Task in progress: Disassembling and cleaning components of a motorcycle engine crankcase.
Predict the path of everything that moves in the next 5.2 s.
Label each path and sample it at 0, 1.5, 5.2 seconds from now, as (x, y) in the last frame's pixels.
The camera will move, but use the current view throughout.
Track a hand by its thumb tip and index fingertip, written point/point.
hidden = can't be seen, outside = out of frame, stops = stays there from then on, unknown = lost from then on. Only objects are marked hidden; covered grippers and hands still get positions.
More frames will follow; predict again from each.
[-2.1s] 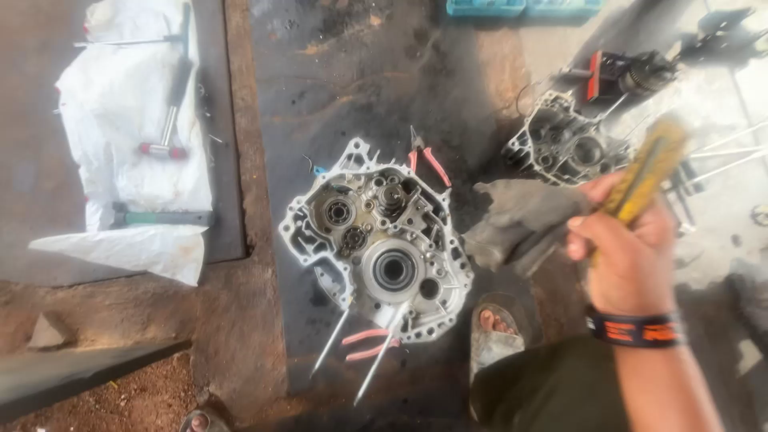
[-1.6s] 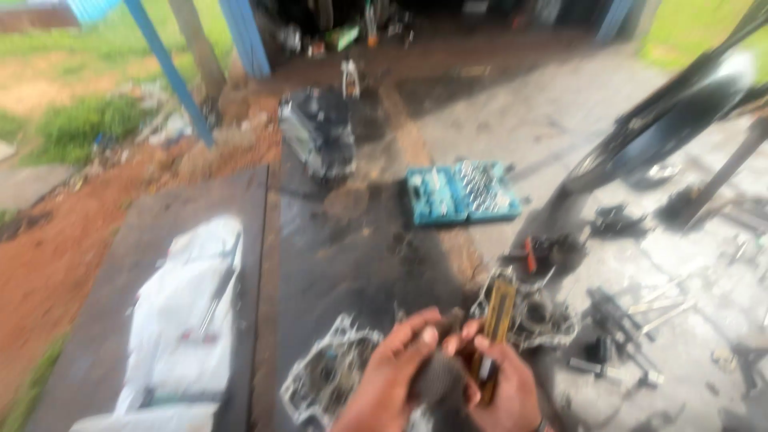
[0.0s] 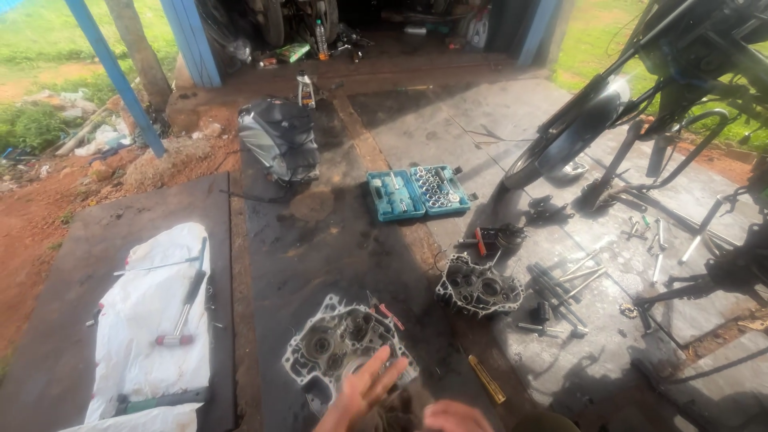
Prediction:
left hand: (355, 372)/(383, 353) (347, 395)/outside outside
right hand: (435, 427)/(441, 416) outside outside

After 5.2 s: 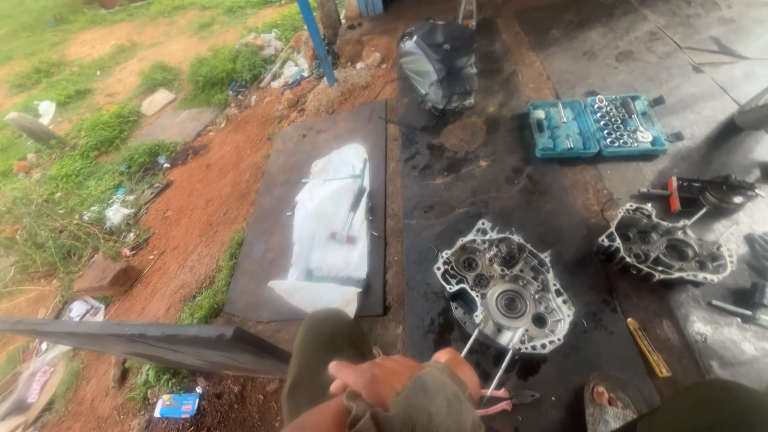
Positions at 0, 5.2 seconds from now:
yellow utility knife: (648, 348) (672, 319)
right hand: outside (687, 342)/(682, 327)

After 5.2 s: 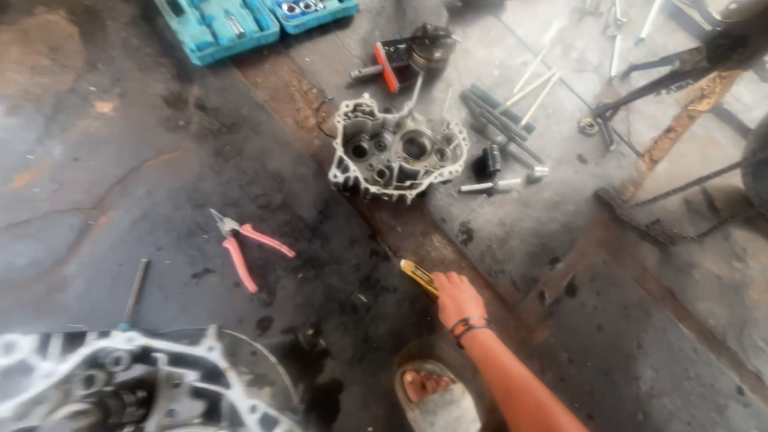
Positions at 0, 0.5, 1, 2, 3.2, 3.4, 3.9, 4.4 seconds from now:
yellow utility knife: (425, 280) (384, 325) outside outside outside outside outside outside
right hand: (447, 295)/(437, 277) (651, 268)/(646, 250) outside outside outside outside outside outside

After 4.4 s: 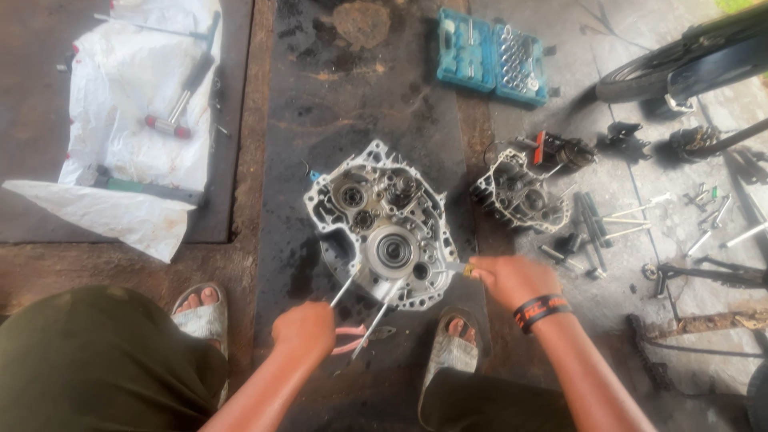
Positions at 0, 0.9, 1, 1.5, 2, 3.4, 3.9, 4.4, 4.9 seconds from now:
yellow utility knife: (480, 274) (468, 283) (468, 286) (511, 282) (522, 268) (465, 355) stops
left hand: (321, 331)/(319, 328) (330, 326)/(329, 327) (330, 325)/(329, 326) (406, 302)/(403, 308) (438, 283)/(424, 279) (370, 395)/(364, 384) (355, 407)/(360, 393) (347, 410)/(351, 397) (344, 409)/(348, 396)
right hand: (470, 275)/(471, 265) (467, 281)/(467, 281) (467, 283)/(468, 283) (499, 271)/(499, 275) (517, 254)/(516, 256) (452, 332)/(455, 319) (458, 327)/(456, 315) (456, 329)/(452, 319) (455, 331)/(449, 319)

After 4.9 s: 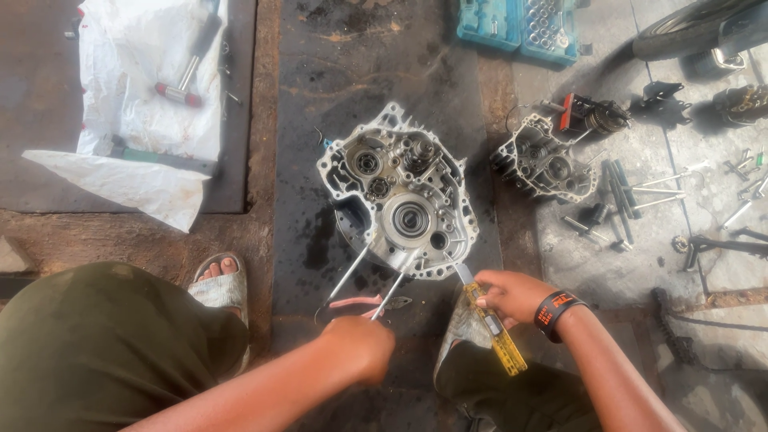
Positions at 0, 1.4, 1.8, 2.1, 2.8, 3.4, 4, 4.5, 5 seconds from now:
yellow utility knife: (493, 325) (423, 321) (431, 305) (493, 291) (443, 284) (454, 287) (475, 288) (465, 280) (467, 280)
left hand: (362, 374)/(366, 362) (377, 353)/(373, 341) (399, 307)/(392, 303) (438, 296)/(440, 277) (440, 286)/(436, 282) (441, 286)/(436, 280) (437, 284)/(435, 282) stops
right hand: (478, 301)/(471, 289) (427, 309)/(427, 302) (444, 294)/(446, 292) (501, 279)/(506, 276) (457, 269)/(448, 250) (476, 268)/(468, 260) (480, 248)/(489, 248) (470, 247)/(489, 248) (471, 248)/(491, 248)

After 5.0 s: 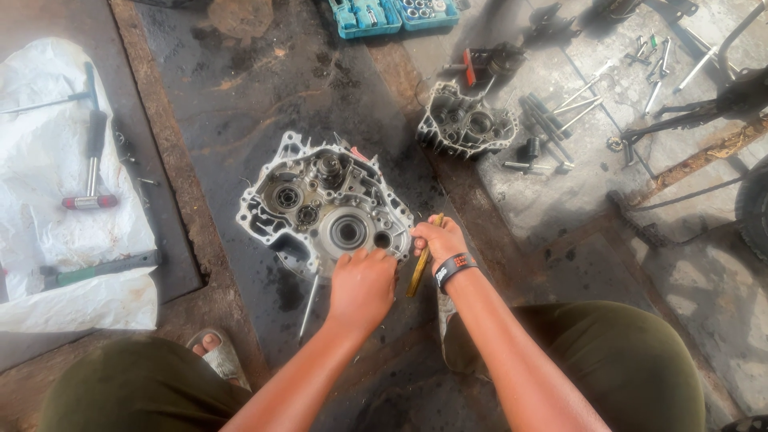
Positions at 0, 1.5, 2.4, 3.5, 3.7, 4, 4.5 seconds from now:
yellow utility knife: (424, 259) (438, 269) (451, 283) (413, 277) (415, 270) hidden hidden
right hand: (414, 230)/(432, 222) (411, 237)/(424, 225) (424, 230)/(435, 239) (419, 250)/(414, 248) (420, 245)/(417, 243) (422, 247)/(421, 239) (422, 239)/(419, 234)

